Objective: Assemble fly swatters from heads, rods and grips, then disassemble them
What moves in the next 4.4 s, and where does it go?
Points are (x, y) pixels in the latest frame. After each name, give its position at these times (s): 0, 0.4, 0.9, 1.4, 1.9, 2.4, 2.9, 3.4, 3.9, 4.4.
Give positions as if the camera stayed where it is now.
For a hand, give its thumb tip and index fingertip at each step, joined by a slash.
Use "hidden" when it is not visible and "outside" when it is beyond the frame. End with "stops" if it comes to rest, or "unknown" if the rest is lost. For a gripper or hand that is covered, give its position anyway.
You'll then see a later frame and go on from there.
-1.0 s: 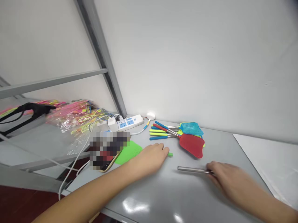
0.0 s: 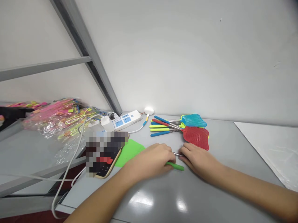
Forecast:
green grip: (175, 165) (175, 157) stops
red swatter head: (196, 137) (196, 137) (197, 143) (226, 161) outside (284, 185) outside (287, 172) outside (277, 177)
red grip: (160, 123) (160, 123) (160, 123) (161, 126) (202, 164) (211, 200) (176, 179) (183, 164) (178, 161) (172, 161)
metal rod: (175, 127) (175, 127) (174, 127) (176, 128) (213, 166) (219, 197) (235, 157) (209, 161) (210, 160) hidden
left hand: (171, 166)/(172, 168) (175, 162)/(175, 151) (176, 162)/(174, 157) (182, 165)/(177, 154) (195, 162)/(187, 158) (211, 213)/(193, 204) (177, 182)/(168, 195) (173, 164)/(177, 164) (172, 160)/(171, 160) (215, 185)/(207, 178)
right hand: (181, 156)/(182, 158) (192, 153)/(184, 155) (179, 129)/(182, 131) (184, 126)/(187, 131) (221, 173)/(225, 179) (225, 201)/(239, 214) (262, 160)/(261, 167) (232, 167)/(226, 166) (230, 169)/(228, 166) (221, 185)/(222, 185)

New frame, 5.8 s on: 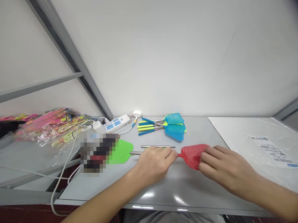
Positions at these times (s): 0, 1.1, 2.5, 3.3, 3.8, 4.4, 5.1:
red swatter head: (196, 155) (194, 166) (154, 146) (127, 155) (126, 155) (122, 154) (126, 152)
metal rod: (139, 153) (139, 163) (80, 210) (75, 185) (79, 195) (75, 200) (148, 138)
left hand: (169, 158)/(172, 159) (178, 168)/(178, 169) (105, 154)/(104, 174) (107, 161)/(108, 171) (103, 167)/(103, 178) (99, 164)/(101, 175) (124, 154)/(128, 150)
right hand: (205, 161)/(207, 169) (207, 171)/(205, 179) (157, 149)/(152, 155) (134, 151)/(127, 153) (125, 167)/(125, 154) (119, 165)/(123, 156) (163, 138)/(163, 139)

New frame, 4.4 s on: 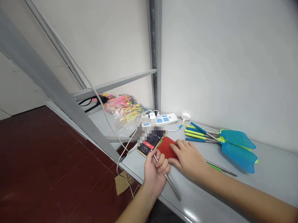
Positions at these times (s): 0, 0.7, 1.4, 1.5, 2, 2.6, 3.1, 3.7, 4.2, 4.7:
red swatter head: (167, 147) (175, 148) (171, 148) (169, 147) (161, 147) (161, 147) (161, 147) (169, 148) stops
metal rod: (167, 177) (213, 148) (228, 132) (231, 138) (226, 152) (222, 157) (226, 160) (218, 161) stops
green swatter head: (160, 142) (160, 142) (160, 142) (160, 142) (160, 142) (160, 142) (160, 142) (160, 142) (171, 142) (172, 142)
left hand: (157, 149)/(157, 159) (183, 152)/(187, 149) (183, 166)/(185, 158) (182, 164)/(183, 155) (198, 154)/(201, 147) (205, 151)/(205, 154) (201, 149)/(203, 148) (173, 160)/(178, 154) (170, 163)/(172, 153) (171, 168)/(177, 166)
right hand: (170, 158)/(172, 151) (223, 153)/(220, 153) (223, 140)/(219, 141) (219, 141)/(216, 140) (218, 146)/(211, 149) (237, 166)/(230, 165) (235, 174)/(230, 167) (211, 167)/(209, 168) (178, 160)/(183, 158) (180, 160)/(183, 164)

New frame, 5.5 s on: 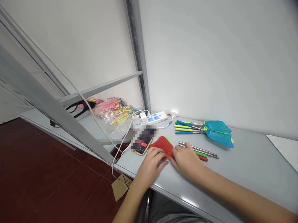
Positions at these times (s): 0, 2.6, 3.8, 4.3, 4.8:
blue swatter head: (220, 138) (285, 175) outside outside (297, 168)
blue grip: (184, 133) hidden (189, 173) (205, 163) (202, 159)
metal rod: (198, 132) hidden outside (232, 156) (229, 153)
left hand: (167, 162)/(169, 159) (216, 172)/(216, 169) (208, 170)/(198, 181) (202, 162)/(208, 163) (204, 160)/(207, 150)
right hand: (170, 155)/(175, 157) (231, 174)/(231, 180) outside (258, 160)/(247, 155) (250, 157)/(238, 151)

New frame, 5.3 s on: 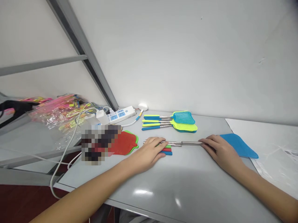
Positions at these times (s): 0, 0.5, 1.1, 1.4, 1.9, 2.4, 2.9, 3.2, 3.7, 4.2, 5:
blue swatter head: (239, 146) (247, 146) (221, 143) (200, 138) (187, 139) (184, 139) (190, 139) (237, 162) (223, 183) (207, 161) (189, 151)
blue grip: (166, 153) (171, 147) stops
metal rod: (193, 143) (199, 137) (263, 110) (234, 99) (220, 99) (211, 101) (229, 110) (184, 121) (167, 146) (161, 147) (136, 139)
left hand: (165, 155)/(170, 144) (172, 151)/(176, 138) (170, 152)/(173, 136) (169, 151)/(172, 137) (169, 149)/(172, 137) (169, 148)/(172, 136) (169, 149)/(173, 137) (166, 142)/(167, 123) (171, 150)/(170, 147) (169, 147)/(167, 145) (167, 147)/(168, 142)
right hand: (204, 145)/(200, 142) (208, 140)/(203, 137) (233, 119)/(229, 130) (217, 106)/(213, 116) (204, 107)/(200, 119) (196, 110)/(194, 123) (195, 118)/(192, 128) (192, 130)/(205, 138) (179, 153)/(182, 156) (195, 148)/(194, 140) (194, 149)/(195, 144)

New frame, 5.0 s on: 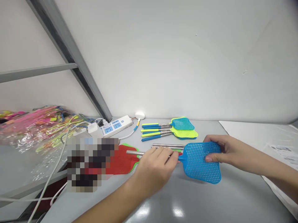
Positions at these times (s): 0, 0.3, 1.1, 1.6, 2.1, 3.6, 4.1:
blue swatter head: (201, 162) (204, 165) (206, 164) (208, 165) hidden (180, 184) (180, 184)
metal rod: (141, 154) (141, 155) (141, 157) (142, 156) hidden (181, 155) (173, 141)
left hand: (176, 159)/(176, 154) (176, 162)/(177, 158) (178, 162)/(178, 158) (175, 161)/(178, 162) (171, 155)/(160, 157) (177, 156)/(183, 146) (157, 142)/(160, 139)
right hand: (205, 159)/(203, 153) (210, 159)/(209, 158) (224, 182)/(212, 145) (217, 169)/(216, 172) unknown

